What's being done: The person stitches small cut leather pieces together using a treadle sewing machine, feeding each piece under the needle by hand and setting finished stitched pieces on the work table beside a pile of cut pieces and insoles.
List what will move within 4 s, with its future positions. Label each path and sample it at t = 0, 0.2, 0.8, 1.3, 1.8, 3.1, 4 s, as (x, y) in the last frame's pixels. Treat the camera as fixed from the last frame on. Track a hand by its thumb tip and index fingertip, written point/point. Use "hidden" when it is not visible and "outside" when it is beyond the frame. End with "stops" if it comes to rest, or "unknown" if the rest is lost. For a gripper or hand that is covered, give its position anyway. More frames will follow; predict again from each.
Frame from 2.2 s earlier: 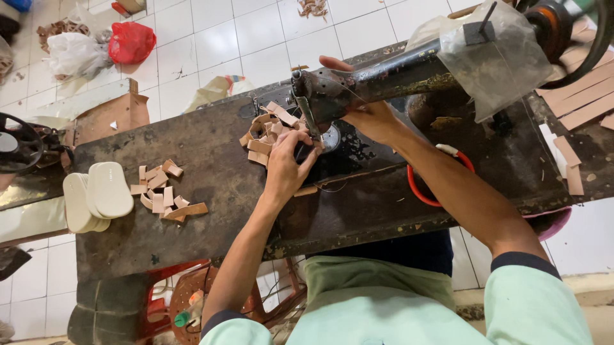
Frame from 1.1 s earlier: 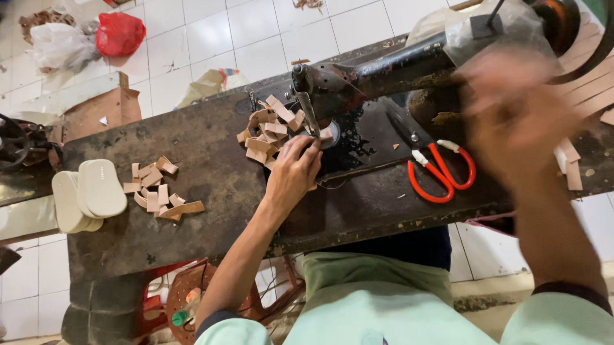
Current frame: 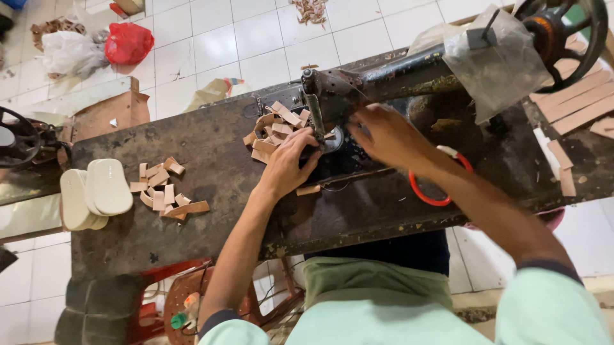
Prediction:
left hand: (317, 156)/(313, 144) (320, 152)/(311, 147) (320, 147)/(311, 132) (318, 149)/(309, 135) (319, 148)/(309, 131) (180, 164)/(168, 152) (321, 167)/(322, 151)
right hand: (355, 128)/(352, 109) (336, 95)/(326, 73) (576, 30)/(573, 26) (574, 35)/(581, 14) (330, 90)/(319, 78) unknown

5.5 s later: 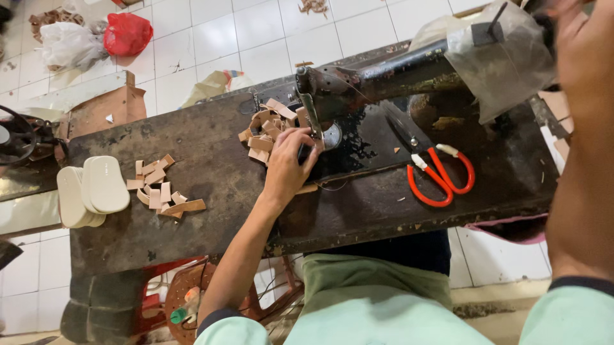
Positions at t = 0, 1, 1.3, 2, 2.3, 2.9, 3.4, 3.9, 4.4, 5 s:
black sewing machine handwheel: (555, 31) (572, 31) (572, 31) (572, 31) (572, 31) (564, 27) (572, 30) (572, 30) (572, 30) (559, 8)
small tan leather piece: (319, 142) (319, 138) (326, 138) (326, 139) (327, 138) (319, 139) (317, 139) (314, 138) (309, 136) (305, 128)
left hand: (317, 150)/(309, 143) (319, 146)/(309, 138) (322, 154)/(318, 142) (323, 156)/(323, 142) (324, 157)/(323, 142) (323, 154)/(318, 144) (319, 151)/(311, 143) (318, 141)/(303, 125) (316, 143)/(301, 122) (339, 171)/(314, 139)
right hand: (566, 29)/(567, 21) (351, 120)/(350, 107) (331, 92)/(330, 45) (346, 122)/(362, 131) (405, 127)/(403, 108) (589, 0)/outside (342, 118)/(344, 113) (332, 98)/(325, 67) (495, 100)/(487, 91) (517, 56)/(524, 46)

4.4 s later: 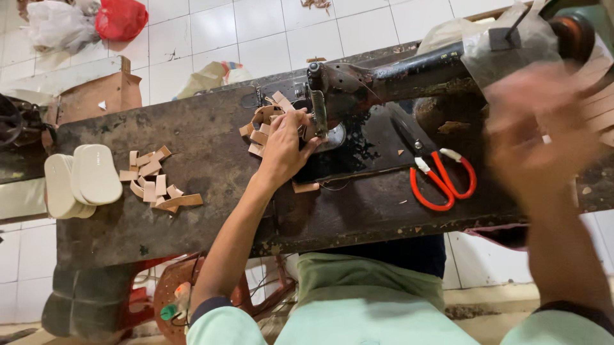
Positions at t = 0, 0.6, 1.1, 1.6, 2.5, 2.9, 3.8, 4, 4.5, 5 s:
black sewing machine handwheel: (583, 38) (574, 18) hidden hidden hidden hidden (590, 63) stops
tan leather strip: (183, 201) (183, 201) (183, 201) (183, 201) (183, 201) hidden hidden hidden (346, 180) (348, 188)
left hand: (317, 141)/(303, 119) (339, 171)/(315, 137) (346, 175)/(321, 143) (371, 221)/(365, 207) (365, 223)/(353, 214) (204, 198)/(201, 175) (348, 189)/(342, 181) (338, 181)/(341, 175) (347, 189)/(342, 176) (347, 193)/(344, 180)
right hand: (502, 107)/(495, 97) (527, 64)/(534, 54) (351, 188)/(349, 168) (365, 182)/(357, 176) (359, 202)/(359, 187) (357, 191)/(356, 184) (356, 177)/(353, 168) (345, 178)/(343, 165) (355, 185)/(351, 167) (351, 194)/(353, 179)

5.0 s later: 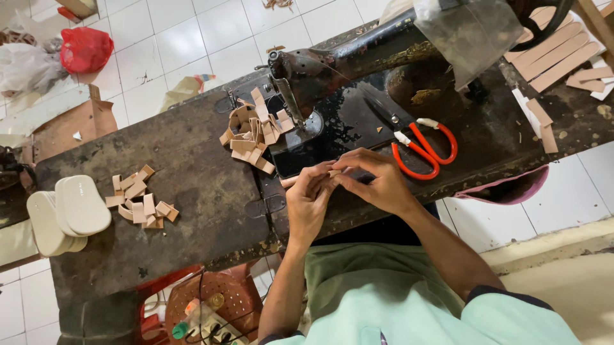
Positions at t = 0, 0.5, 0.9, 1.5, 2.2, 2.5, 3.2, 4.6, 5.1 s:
black sewing machine handwheel: (532, 8) (532, 8) (532, 8) (532, 8) (532, 8) (532, 8) (532, 8) outside outside
tan leather strip: (335, 173) (343, 171) (342, 169) (343, 170) (342, 169) (330, 166) (306, 139) (300, 132) (299, 129)
left hand: (336, 180)/(331, 168) (345, 182)/(342, 172) (343, 181)/(342, 174) (342, 180)/(343, 173) (343, 181)/(341, 169) (325, 170)/(322, 161) (309, 152)/(303, 140) (301, 144)/(299, 137) (300, 141)/(299, 135)
right hand: (340, 179)/(338, 165) (347, 166)/(345, 162) (346, 166)/(345, 164) (346, 168)/(345, 165) (347, 165)/(345, 161) (341, 173)/(339, 161) (323, 112)/(320, 106) outside outside

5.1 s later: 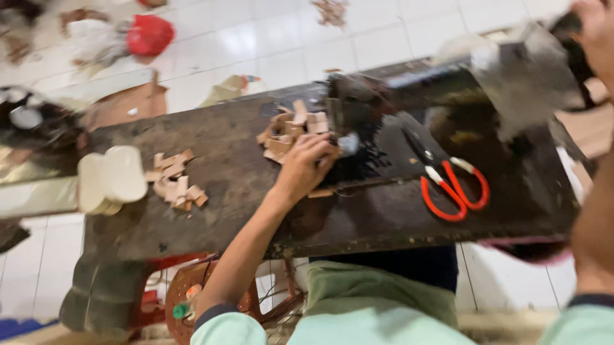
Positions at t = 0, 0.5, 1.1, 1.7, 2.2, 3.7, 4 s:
black sewing machine handwheel: (578, 53) hidden hidden (585, 50) hidden (593, 51) (588, 53)
tan leather strip: (333, 145) (340, 136) (348, 143) (344, 145) stops
left hand: (332, 155)/(331, 150) (342, 153)/(338, 145) (347, 157)/(338, 146) (339, 162)/(339, 148) (337, 164)/(337, 148) (336, 163)/(335, 148) (334, 157)/(331, 148)
right hand: (561, 33)/(566, 26) (525, 91)/(529, 80) (362, 75)/(351, 71) (579, 25)/(593, 26) unknown

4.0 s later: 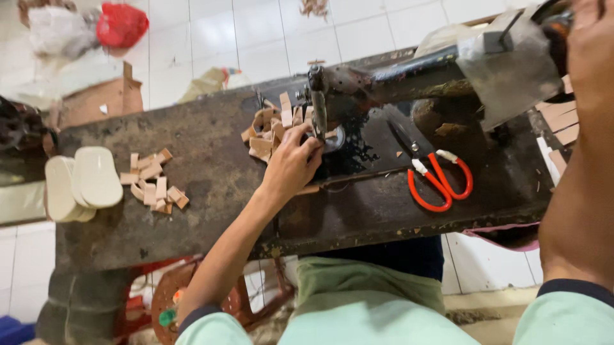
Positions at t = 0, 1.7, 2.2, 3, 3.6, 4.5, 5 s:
black sewing machine handwheel: (566, 43) (552, 43) hidden hidden (567, 48) stops
tan leather strip: (326, 136) (312, 141) hidden hidden hidden hidden hidden
left hand: (320, 152)/(317, 142) (312, 144)/(308, 126) (264, 147)/(258, 136) (181, 150)/(180, 140) (330, 169)/(324, 153) (328, 162)/(320, 153) (322, 158)/(318, 151)
right hand: (587, 9)/(584, 7) (540, 69)/(544, 58) (473, 93)/(478, 80) (354, 189)/(355, 177) (358, 169)/(357, 153) (345, 116)/(345, 110) (344, 119)/(355, 131)

